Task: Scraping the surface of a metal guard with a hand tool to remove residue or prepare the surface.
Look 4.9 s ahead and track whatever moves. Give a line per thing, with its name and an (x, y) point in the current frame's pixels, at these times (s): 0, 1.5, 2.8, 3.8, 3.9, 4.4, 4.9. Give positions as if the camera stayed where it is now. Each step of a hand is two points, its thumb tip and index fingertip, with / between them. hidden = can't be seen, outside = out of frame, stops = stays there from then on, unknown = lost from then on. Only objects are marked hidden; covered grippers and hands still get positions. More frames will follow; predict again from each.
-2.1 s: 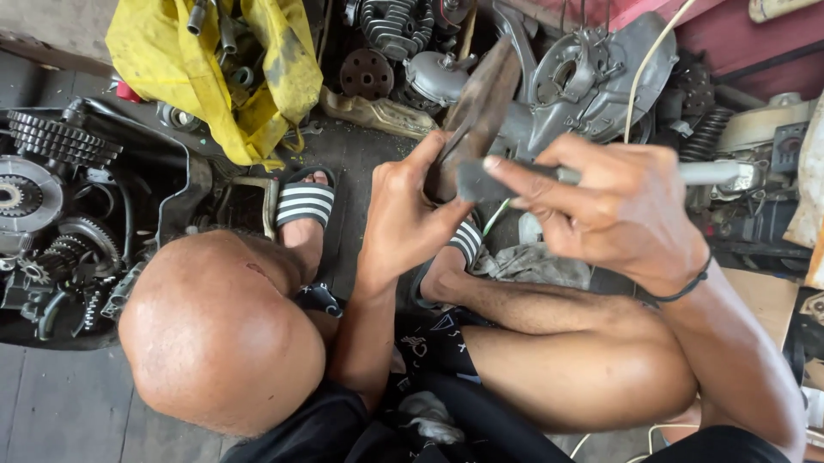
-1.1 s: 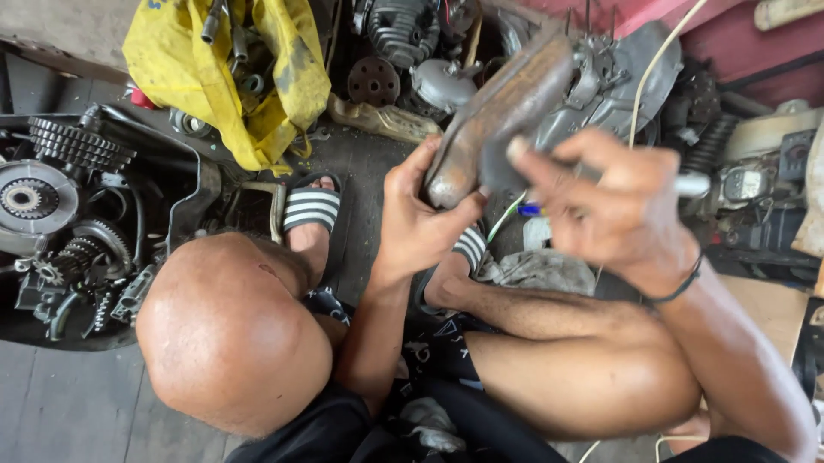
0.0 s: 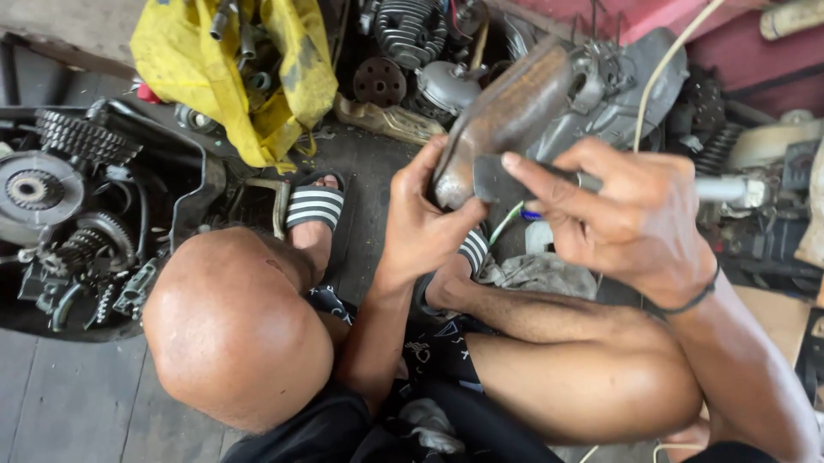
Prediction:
rusty metal guard: (502, 116) (471, 112) (465, 115) (468, 119) (470, 121) (473, 121) (480, 128)
left hand: (485, 204)/(478, 155) (472, 203)/(470, 147) (470, 200)/(464, 145) (471, 205)/(466, 155) (469, 205)/(465, 156) (470, 204)/(463, 169) (469, 205)/(466, 170)
right hand: (553, 187)/(507, 164) (539, 188)/(499, 165) (542, 172)/(493, 151) (542, 183)/(496, 158) (539, 174)/(496, 158) (547, 182)/(503, 156) (561, 172)/(511, 155)

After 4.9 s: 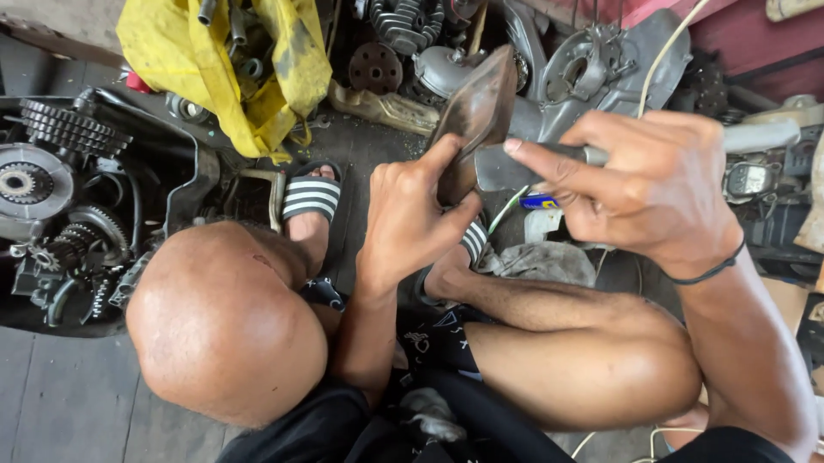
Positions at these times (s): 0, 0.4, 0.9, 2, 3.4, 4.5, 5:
rusty metal guard: (476, 118) (483, 125) (473, 101) (466, 86) (460, 91) (472, 92) (469, 90)
flat gray scraper tool: (510, 168) (498, 181) (493, 175) (476, 187) (485, 172) (479, 167) (485, 165)
left hand: (465, 198)/(462, 162) (471, 207)/(474, 170) (466, 198)/(468, 138) (480, 163)/(459, 119) (475, 178)/(446, 113) (482, 185)/(462, 114) (476, 188)/(459, 116)
right hand: (559, 164)/(509, 147) (533, 165)/(492, 157) (534, 180)/(492, 151) (513, 192)/(470, 171) (518, 180)/(486, 155) (514, 175)/(474, 147) (532, 168)/(486, 141)

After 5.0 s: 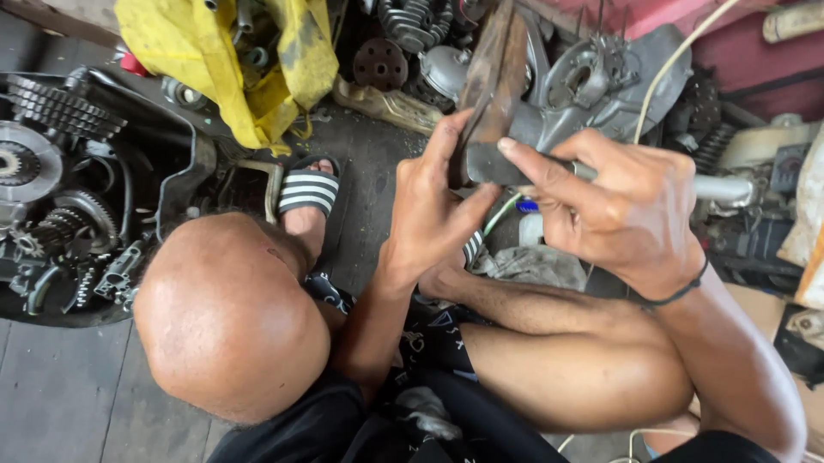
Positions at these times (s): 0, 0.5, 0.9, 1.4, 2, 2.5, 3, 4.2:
rusty metal guard: (489, 87) (491, 83) (493, 86) (499, 80) (503, 82) (500, 79) (506, 104) (529, 133)
flat gray scraper tool: (500, 165) (503, 172) (519, 143) (506, 166) (513, 162) (510, 168) (526, 149) (528, 181)
left hand: (488, 188)/(478, 113) (492, 183)/(480, 115) (492, 177)/(480, 114) (490, 189)/(475, 108) (493, 189)/(478, 116) (493, 182)/(479, 106) (491, 186)/(482, 141) (494, 199)/(478, 184)
right hand: (545, 171)/(503, 141) (551, 184)/(511, 153) (561, 148)/(571, 161) (540, 174)/(550, 175) (551, 159)/(573, 184) (528, 175)/(528, 119) (528, 159)/(544, 91) (544, 193)/(532, 153)

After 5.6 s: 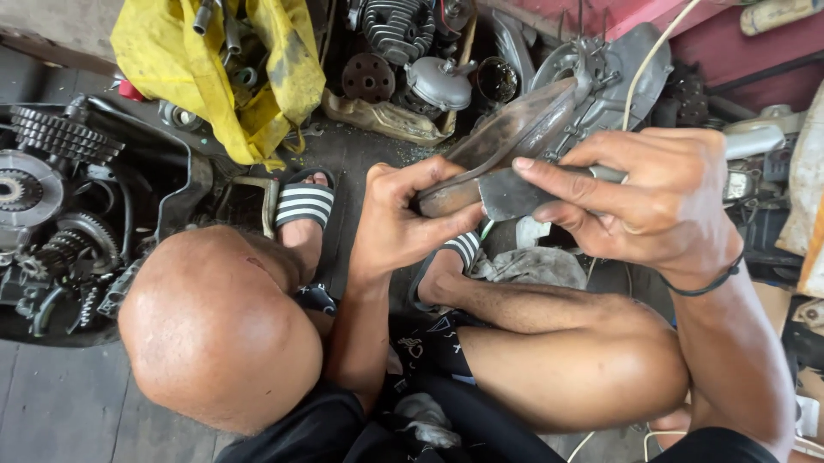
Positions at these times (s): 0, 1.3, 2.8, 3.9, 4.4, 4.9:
rusty metal guard: (502, 144) (492, 114) (479, 102) (496, 118) (494, 104) (503, 107)
flat gray scraper tool: (515, 193) (545, 113) (528, 112) (529, 144) (602, 88) (611, 57)
left hand: (476, 210)/(468, 193) (476, 185)/(470, 172) (464, 183)/(455, 174) (464, 197)/(458, 178) (468, 188)/(459, 176) (458, 185)/(457, 183)
right hand: (536, 201)/(519, 167) (550, 127)/(573, 110) (539, 128)/(552, 111) (543, 139)/(558, 129) (571, 123)/(643, 47) (618, 73)/(625, 56)

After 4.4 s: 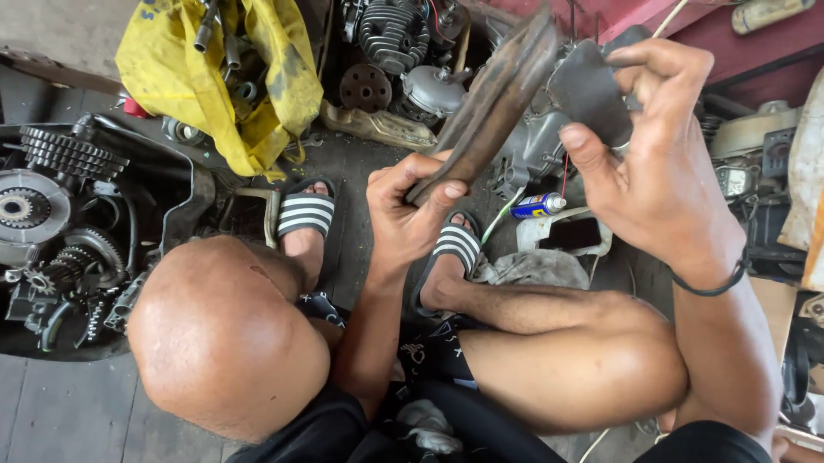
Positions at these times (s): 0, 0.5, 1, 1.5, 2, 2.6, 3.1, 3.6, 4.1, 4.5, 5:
rusty metal guard: (489, 108) (498, 111) (515, 121) (498, 114) (493, 104) (486, 100) (489, 101) (487, 101) (483, 96) (485, 96) (489, 108)
flat gray scraper tool: (592, 90) (601, 60) (605, 53) (526, 104) (506, 128) (510, 116) (502, 132) (510, 137) (504, 139) (510, 123) (533, 87)
left hand: (466, 191)/(458, 179) (457, 188)/(456, 186) (480, 202)/(490, 164) (475, 192)/(485, 162) (469, 189)/(478, 158) (464, 191)/(473, 157) (469, 192)/(476, 161) (475, 194)/(484, 154) (476, 188)/(482, 149) (473, 187)/(483, 153) (457, 184)/(472, 157)
right hand: (564, 125)/(630, 50) (609, 75)/(615, 59) (596, 56)/(611, 2) (539, 113)/(529, 66) (523, 132)/(509, 93) (528, 123)/(516, 81) (521, 138)/(506, 86) (529, 148)/(518, 90) (523, 146)/(510, 92) (530, 133)/(515, 78) (545, 99)/(541, 45)

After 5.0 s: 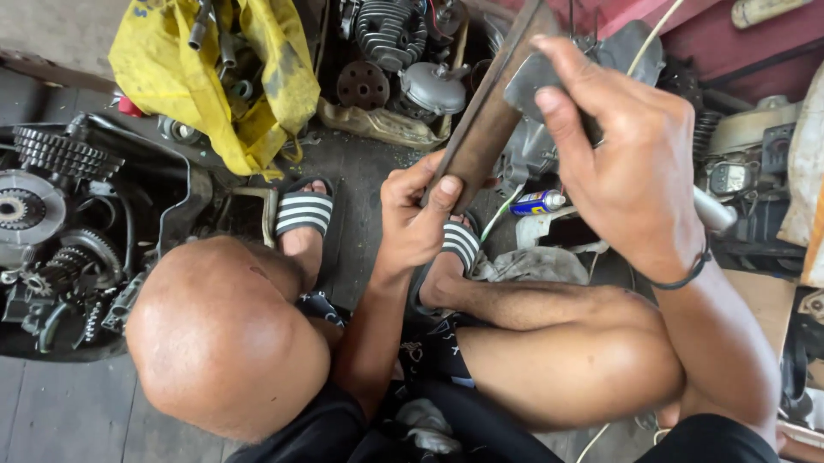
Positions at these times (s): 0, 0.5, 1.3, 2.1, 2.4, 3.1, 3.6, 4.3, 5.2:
rusty metal guard: (489, 105) (494, 117) (492, 114) (495, 109) (484, 105) (476, 93) (490, 103) (509, 132) (477, 93)
flat gray scraper tool: (533, 84) (531, 82) (518, 106) (492, 132) (496, 110) (579, 62) (607, 33) (631, 37) (478, 173)
left hand: (458, 182)/(472, 154) (449, 184)/(471, 167) (452, 183)/(471, 163) (431, 173)/(452, 140) (426, 172)/(448, 135) (443, 186)/(440, 139) (448, 199)/(446, 138) (485, 232)/(490, 151) (480, 182)/(469, 169)
right hand: (546, 95)/(541, 41) (540, 94)/(538, 40) (526, 120)/(527, 64) (498, 142)/(492, 103) (504, 123)/(498, 82) (570, 82)/(593, 10) (593, 57)/(607, 25) (587, 64)/(610, 27) (487, 203)/(464, 157)

